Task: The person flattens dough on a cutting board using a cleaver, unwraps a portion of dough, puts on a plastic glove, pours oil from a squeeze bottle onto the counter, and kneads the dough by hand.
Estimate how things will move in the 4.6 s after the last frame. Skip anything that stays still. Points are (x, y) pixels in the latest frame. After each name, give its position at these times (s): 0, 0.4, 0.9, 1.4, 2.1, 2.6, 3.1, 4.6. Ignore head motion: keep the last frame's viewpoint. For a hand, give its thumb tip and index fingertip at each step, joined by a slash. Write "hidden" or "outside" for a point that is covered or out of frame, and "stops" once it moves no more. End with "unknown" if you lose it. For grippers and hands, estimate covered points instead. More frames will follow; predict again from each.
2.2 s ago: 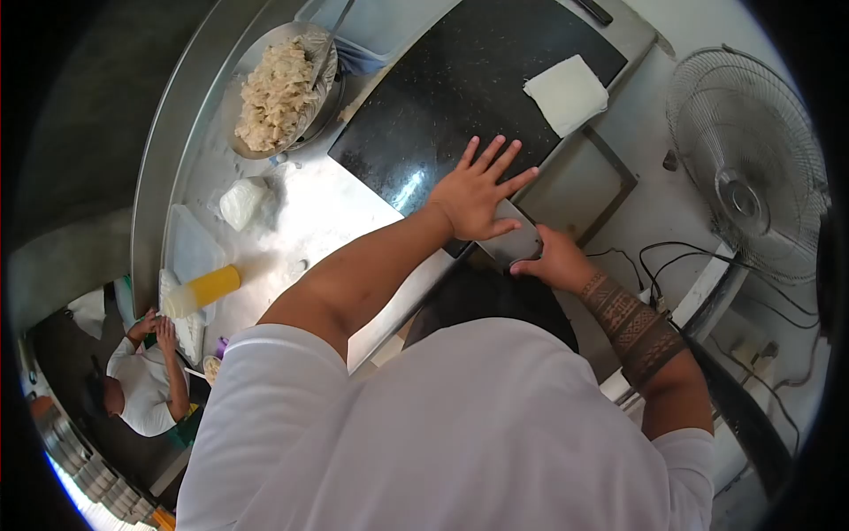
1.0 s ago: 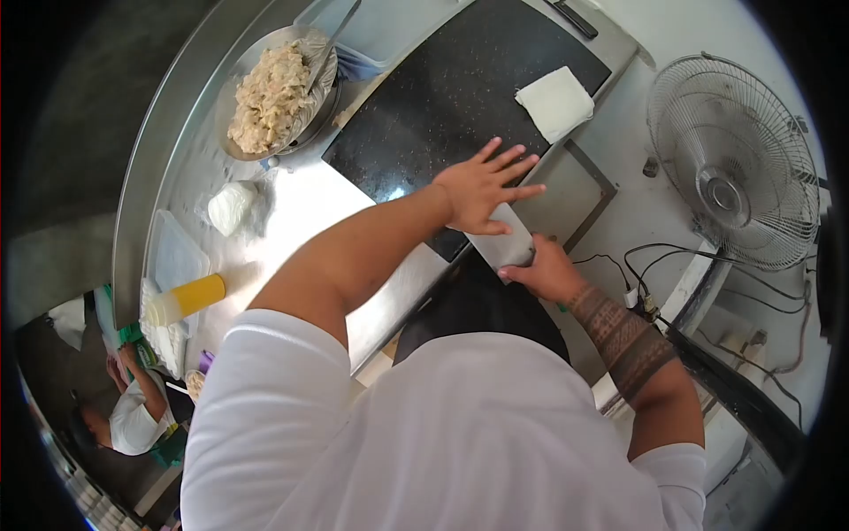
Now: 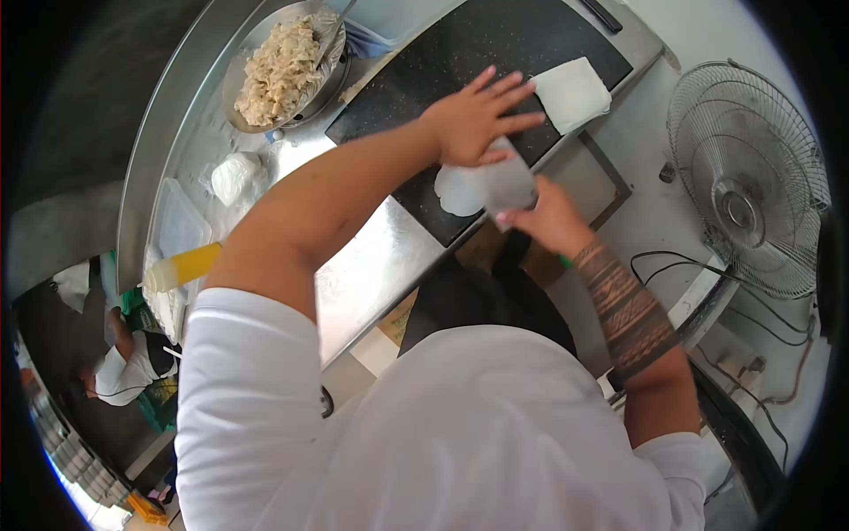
cleaver with green handle: (505, 186) (528, 171) (532, 222) (482, 210) (516, 189) (491, 70) (489, 71) (473, 70)
flat round dough wrapper: (458, 191) (458, 191) (457, 199) (442, 177) (374, 111) stops
left hand: (511, 154)/(542, 118) (528, 138)/(553, 106) (470, 168)/(461, 157) (438, 163)/(436, 140) (305, 225)/(281, 216) (284, 255)/(275, 247) (313, 219)/(319, 218) (324, 281)/(321, 280)
right hand: (503, 220)/(518, 193) (531, 198)/(543, 173) (564, 260)/(576, 237) (504, 248)/(518, 225) (531, 239)/(537, 225) (497, 135)/(497, 100) (493, 137)/(493, 102) (489, 134)/(489, 98)

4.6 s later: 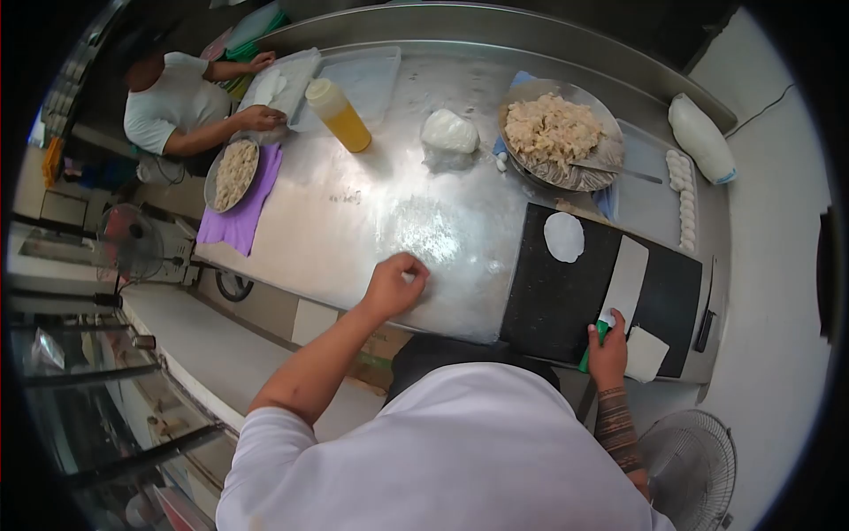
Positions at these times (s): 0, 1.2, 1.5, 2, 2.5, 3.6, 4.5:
large lump of white dough: (450, 134) (427, 110) (438, 126) (441, 138) stops
large clear plastic bag: (450, 138) (429, 117) (436, 131) (439, 142) stops
small clear plastic glove: hidden (459, 166) (465, 203) (465, 284) (473, 298) (441, 287) (401, 269)
left hand: (423, 275)/(422, 272) (426, 122)/(413, 95) (437, 144)/(423, 108) (470, 269)/(460, 279) (479, 310)/(460, 329) (454, 311)/(444, 312) (408, 239)/(396, 255)
right hand: (592, 328)/(613, 312) (473, 173)/(471, 179) (477, 237)/(477, 237) (463, 301)/(472, 291) (489, 332)/(495, 328) (461, 287)/(462, 296) (409, 257)/(417, 258)

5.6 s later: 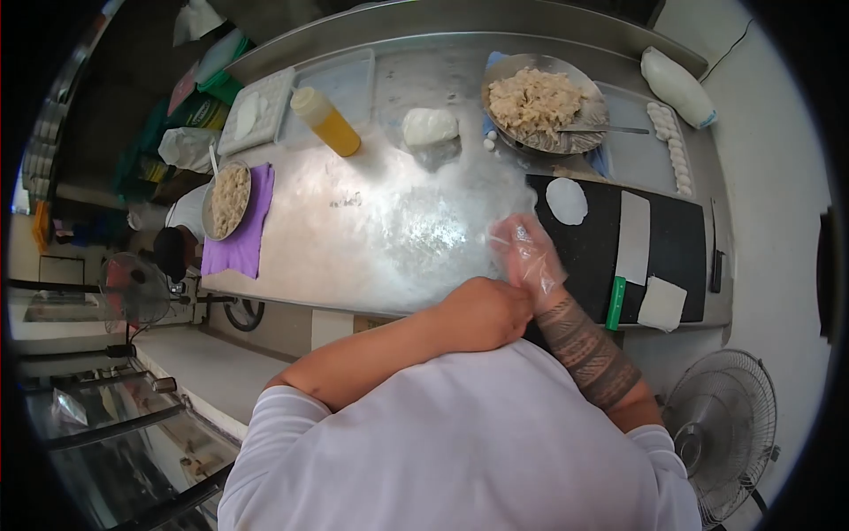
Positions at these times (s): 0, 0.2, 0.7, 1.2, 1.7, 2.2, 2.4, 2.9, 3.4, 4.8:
large lump of white dough: (430, 127) (430, 127) (437, 121) (455, 155) (444, 152) (448, 165) (453, 169) (453, 169) (433, 163) (428, 210)
large clear plastic bag: (428, 131) (428, 131) (436, 126) (452, 139) (455, 114) (458, 152) (460, 164) (460, 164) (452, 152) (418, 176)
small clear plastic glove: (525, 250) (526, 247) (548, 300) (525, 288) (539, 302) (592, 319) (577, 310) (543, 296) (572, 321) (575, 305)
left hand: (520, 322)/(514, 317) (505, 321)/(499, 316) (432, 139)/(431, 105) (416, 165)/(410, 155) (460, 156)/(461, 134) (472, 198)/(486, 188) (554, 329)/(582, 315) (668, 427)/(700, 422) (435, 178)/(447, 161) (417, 197)/(400, 170)
right hand: (517, 220)/(507, 226) (550, 209)/(512, 226) (585, 275)/(542, 277) (559, 264)/(517, 272) (566, 273)/(525, 285) (617, 289)/(583, 303) (596, 279)/(563, 302) (548, 264)/(521, 296) (597, 291)/(561, 303) (592, 275)/(556, 292)

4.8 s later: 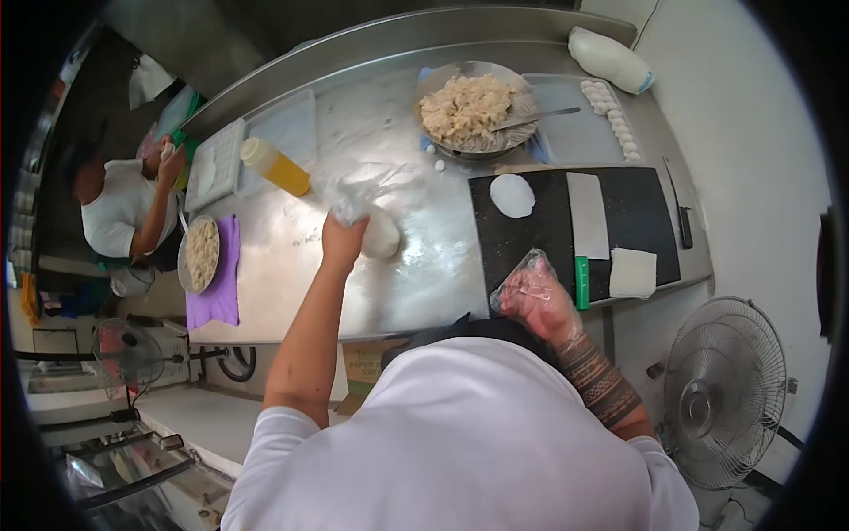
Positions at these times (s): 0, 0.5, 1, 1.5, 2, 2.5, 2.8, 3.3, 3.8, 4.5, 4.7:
large lump of white dough: (378, 232) (392, 281) (407, 263) (402, 266) (338, 288) (323, 279) (315, 274) (391, 275) (400, 277) (416, 171) (403, 206)
large clear plastic bag: (363, 202) (391, 244) (395, 233) (391, 232) (320, 296) (268, 299) (283, 292) (303, 306) (352, 302) (353, 280) (282, 259)
small clear plastic glove: (533, 292) (555, 289) (550, 282) (537, 278) (383, 239) (391, 273) (439, 217) (422, 279) (418, 253) (443, 193) (430, 208)
left hand: (366, 222)/(347, 199) (361, 227)/(345, 202) (390, 221)/(376, 205) (369, 238)/(367, 231) (299, 319)/(309, 311) (267, 355)/(282, 358) (263, 348)/(277, 339) (297, 358)/(248, 308) (354, 355)/(295, 292) (303, 325)/(289, 304) (263, 323)/(250, 309)
right hand: (544, 260)/(512, 283) (549, 262)/(529, 288) (541, 256)/(526, 279) (537, 243)/(511, 273) (343, 261)/(355, 257) (355, 278)/(368, 266) (400, 216)/(411, 212) (388, 300)/(393, 289) (406, 266)/(394, 264) (395, 185)/(397, 169) (401, 213)/(400, 188)

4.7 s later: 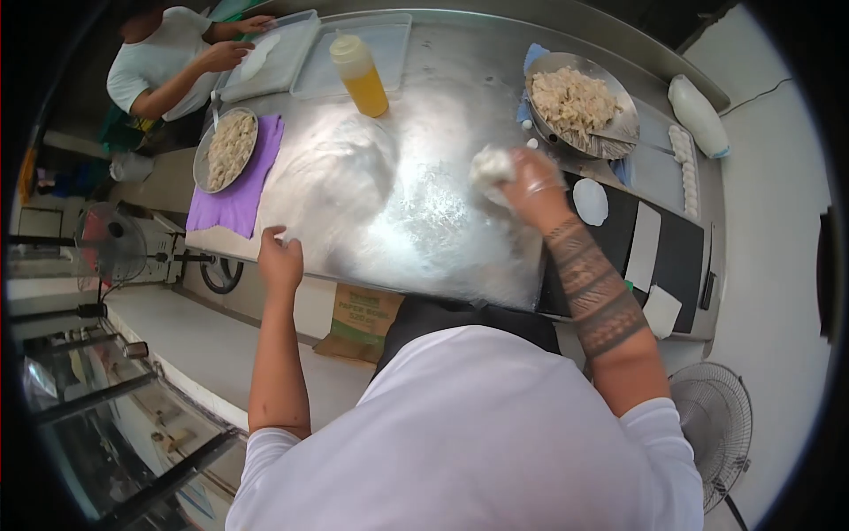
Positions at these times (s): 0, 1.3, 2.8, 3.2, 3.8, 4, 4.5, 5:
flat round dough wrapper: (590, 200) (590, 200) (581, 201) (577, 250) (264, 46) stops
large clear plastic bag: (338, 179) (372, 145) (353, 261) (336, 266) (326, 277) (324, 287) (531, 293) (507, 221)
small clear plastic glove: (532, 186) (504, 204) hidden hidden hidden hidden hidden hidden
left hand: (291, 245)/(277, 225) (478, 195)/(484, 162) (455, 285)/(448, 263) (431, 294)/(424, 275) (422, 310)/(414, 292) (428, 315)/(421, 298) (575, 377)/(603, 312) (437, 215)/(434, 194)
right hand: (500, 178)/(507, 153) (504, 217)/(500, 209) (593, 189)/(597, 188) (589, 239)/(585, 237) (290, 61)/(292, 57) (406, 197)/(388, 182) (509, 296)/(493, 283) (534, 242)/(518, 245)

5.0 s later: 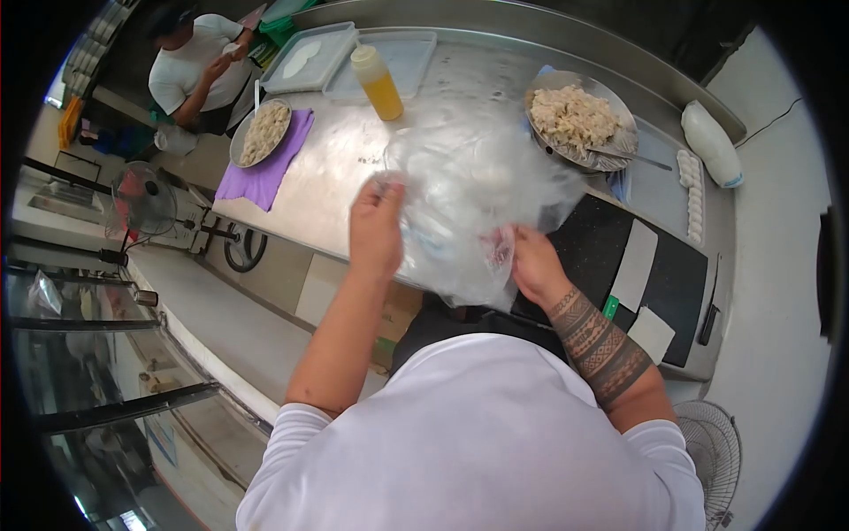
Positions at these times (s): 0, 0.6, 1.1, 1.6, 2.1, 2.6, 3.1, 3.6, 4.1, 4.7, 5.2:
large clear plastic bag: (471, 206) (461, 214) (497, 174) (467, 249) (424, 235) (514, 284) (429, 290) (394, 254) (366, 232) (312, 244) (310, 336)
left hand: (400, 187)/(402, 172) (415, 191)/(398, 184) (444, 223)/(444, 221) (422, 254)/(425, 257) (529, 283)/(534, 216) (490, 314)/(479, 315) (400, 256)/(416, 254) (370, 218)/(398, 225) (356, 213)/(377, 212) (307, 222)/(321, 224) (299, 311)/(309, 322)
right hand: (503, 233)/(488, 235) (510, 150)/(507, 159) (578, 116)/(568, 111) (511, 243)/(501, 228) (523, 263)/(528, 255) (548, 254)/(551, 253) (477, 302)/(491, 298) (438, 216)/(433, 213) (381, 231)/(374, 229) (318, 251)/(320, 238) (306, 332)/(295, 327)

